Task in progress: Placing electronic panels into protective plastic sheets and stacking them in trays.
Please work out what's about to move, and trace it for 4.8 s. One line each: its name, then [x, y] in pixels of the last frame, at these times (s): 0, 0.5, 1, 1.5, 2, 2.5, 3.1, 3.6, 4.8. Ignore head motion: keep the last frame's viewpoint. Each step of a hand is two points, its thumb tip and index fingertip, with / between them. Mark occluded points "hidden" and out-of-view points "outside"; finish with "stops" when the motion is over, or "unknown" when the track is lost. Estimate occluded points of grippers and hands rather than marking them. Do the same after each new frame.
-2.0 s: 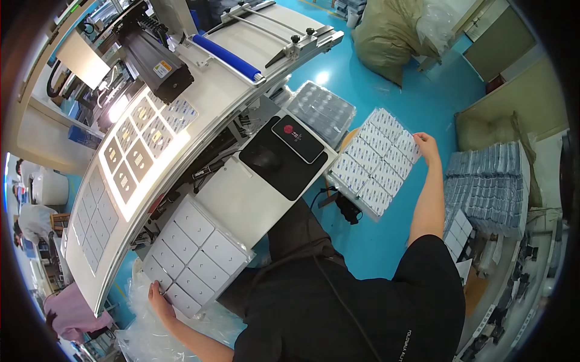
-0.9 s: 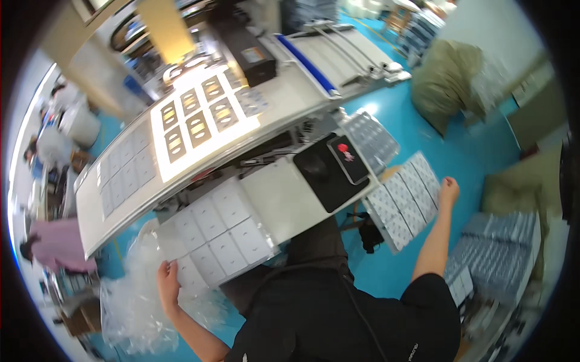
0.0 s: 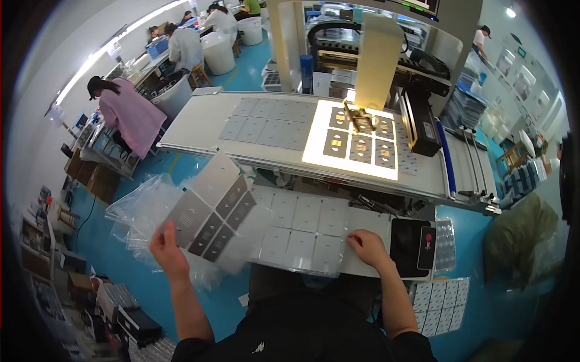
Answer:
gray eight-panel sheet: [216, 214] [170, 142] [164, 90] [199, 124] [209, 120] [199, 116] [201, 118] [200, 119] [227, 119]
left hand: [171, 223]/[178, 220] [112, 116]/[119, 115] [145, 68]/[146, 67] [154, 123]/[156, 125] [173, 127]/[162, 131] [214, 120]/[210, 118] [212, 120]/[210, 119] [213, 118]/[210, 118] [246, 150]/[244, 147]

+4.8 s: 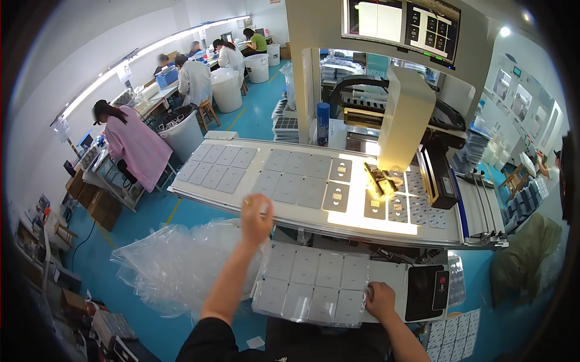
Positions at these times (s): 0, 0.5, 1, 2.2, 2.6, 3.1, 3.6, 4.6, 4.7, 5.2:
left hand: [268, 206]/[267, 203] [348, 314]/[350, 306] [350, 316]/[351, 305] [351, 328]/[359, 308] [349, 328]/[356, 311] [349, 327]/[351, 319] [349, 324]/[349, 321] [349, 321]/[349, 319] stops
right hand: [365, 293]/[369, 287] [443, 314]/[448, 312] unknown

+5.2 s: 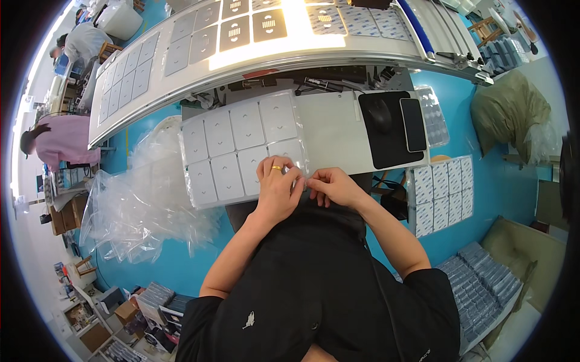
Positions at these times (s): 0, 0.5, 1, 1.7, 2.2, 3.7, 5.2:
left hand: [300, 181]/[297, 179] [288, 178]/[284, 181] [296, 186]/[286, 185] [278, 188]/[276, 191] [291, 178]/[290, 174] [293, 156]/[284, 150] [206, 120]/[200, 131]
right hand: [309, 182]/[310, 189] [305, 180]/[307, 184] [300, 180]/[301, 187] [283, 186]/[287, 187] [308, 177]/[311, 185] [299, 177]/[314, 187] [249, 168]/[266, 122]

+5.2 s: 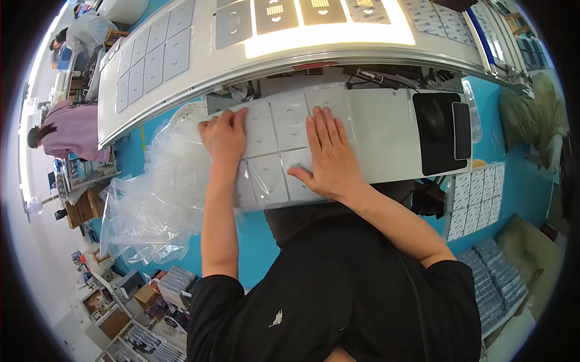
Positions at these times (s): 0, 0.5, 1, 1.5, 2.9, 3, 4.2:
gray eight-panel sheet: [276, 150] [276, 150] [276, 150] [276, 150] [288, 152] [289, 152] [77, 120]
clear plastic protective sleeve: [267, 150] [190, 154] [57, 190] [160, 215] hidden hidden hidden
left hand: [235, 112]/[229, 124] [149, 136]/[148, 146] [43, 218]/[47, 222] [169, 197]/[158, 201] [238, 199]/[261, 189] [238, 198]/[257, 188] [37, 173]/[41, 170]

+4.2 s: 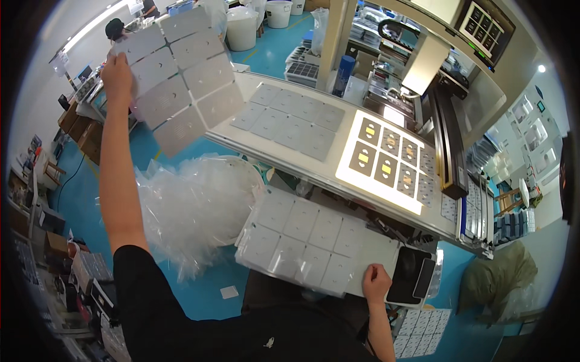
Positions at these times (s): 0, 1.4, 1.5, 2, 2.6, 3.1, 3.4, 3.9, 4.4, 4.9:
gray eight-panel sheet: [179, 79] [209, 98] [219, 98] [243, 98] stops
white panel sheet with blue-printed backing: [468, 207] [468, 207] [468, 207] [468, 207] [468, 207] [468, 207] [471, 206] [469, 206] [540, 247] [492, 324]
left hand: [123, 56]/[124, 59] [162, 100]/[163, 101] [163, 101]/[162, 103] [232, 117]/[221, 102] [331, 299]/[347, 278] [329, 298]/[347, 279] [326, 297]/[344, 279] [326, 295]/[345, 278] stops
right hand: [371, 266]/[372, 267] [369, 272]/[372, 274] [367, 271]/[370, 273] [366, 268]/[368, 271] [421, 257]/[419, 256] [484, 220]/[489, 224] [480, 218]/[482, 225] [490, 221]/[490, 222] [549, 241]/[548, 241] [514, 314]/[513, 316]

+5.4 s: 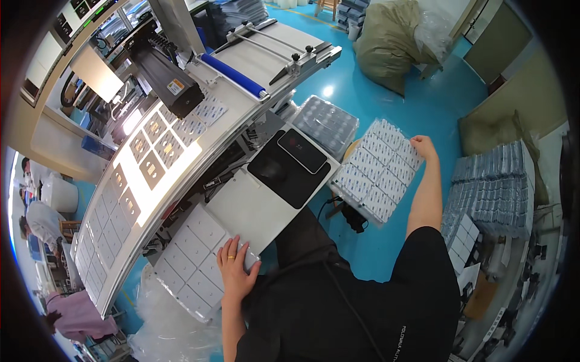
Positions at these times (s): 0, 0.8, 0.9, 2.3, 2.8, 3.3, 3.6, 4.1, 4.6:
left hand: [258, 265]/[247, 245] [259, 266]/[248, 245] [259, 266]/[248, 245] [264, 253]/[254, 241] [263, 253]/[258, 252] [264, 259]/[259, 258] [262, 260]/[259, 259] [261, 260]/[259, 259] [252, 257]/[249, 256]
right hand: [410, 140]/[410, 142] [406, 141]/[406, 142] [406, 142]/[406, 142] [254, 222]/[255, 220] [259, 230]/[267, 231] [266, 249]/[269, 253] stops

